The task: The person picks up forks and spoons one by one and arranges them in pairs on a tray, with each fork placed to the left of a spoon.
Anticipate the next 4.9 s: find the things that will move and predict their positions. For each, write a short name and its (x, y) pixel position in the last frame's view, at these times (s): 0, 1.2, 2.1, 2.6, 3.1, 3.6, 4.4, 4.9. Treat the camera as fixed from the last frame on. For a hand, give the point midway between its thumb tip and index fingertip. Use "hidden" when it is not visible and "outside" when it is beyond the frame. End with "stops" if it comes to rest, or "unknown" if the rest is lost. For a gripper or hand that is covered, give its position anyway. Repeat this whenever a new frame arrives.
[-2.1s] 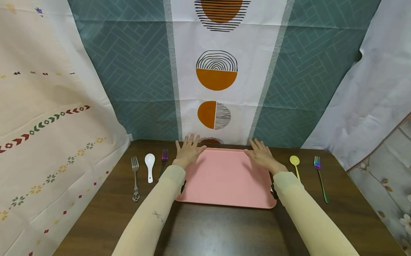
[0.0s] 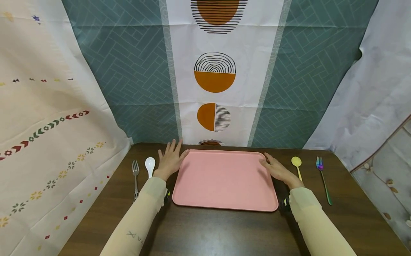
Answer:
left hand: (182, 145) (175, 151) (165, 159) (163, 165) (163, 170) stops
right hand: (262, 157) (266, 167) stops

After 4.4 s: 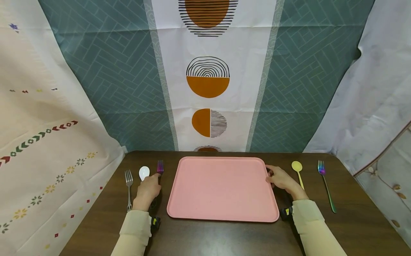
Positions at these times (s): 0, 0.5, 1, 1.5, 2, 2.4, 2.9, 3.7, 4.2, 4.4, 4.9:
purple metal fork with ornate handle: (159, 180) (159, 181) (158, 181) (159, 181) (165, 180) (169, 178) (174, 177) (180, 180) (184, 181) stops
left hand: (157, 181) (158, 181) (157, 181) (158, 178) (165, 177) (168, 175) (175, 173) (181, 175) (184, 177) stops

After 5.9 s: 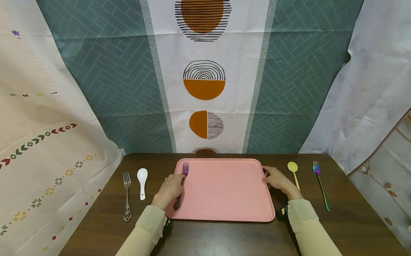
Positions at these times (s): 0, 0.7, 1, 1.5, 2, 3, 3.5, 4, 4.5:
left hand: (182, 182) (180, 178) (178, 175) (170, 174) (160, 176) (147, 175) (145, 177) (143, 179) (141, 184)

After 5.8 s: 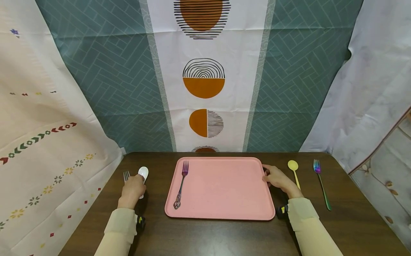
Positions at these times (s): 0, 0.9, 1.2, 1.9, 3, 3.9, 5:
white ceramic soup spoon: (143, 181) (143, 181) (143, 179) (144, 177) (157, 172) (165, 172) (171, 174)
left hand: (140, 187) (140, 184) (141, 183) (141, 181) (155, 176) (163, 176) (169, 178)

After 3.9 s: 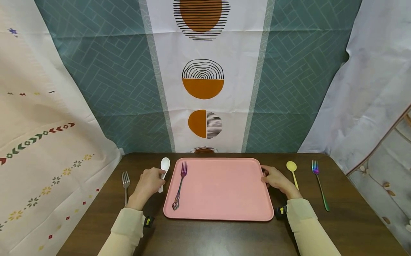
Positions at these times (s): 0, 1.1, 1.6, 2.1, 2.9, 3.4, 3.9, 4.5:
white ceramic soup spoon: (164, 173) (170, 175) (174, 177) (182, 180) (188, 183) (188, 185) stops
left hand: (161, 177) (168, 179) (172, 181) (181, 185) (186, 188) (187, 190) (188, 192) (188, 193)

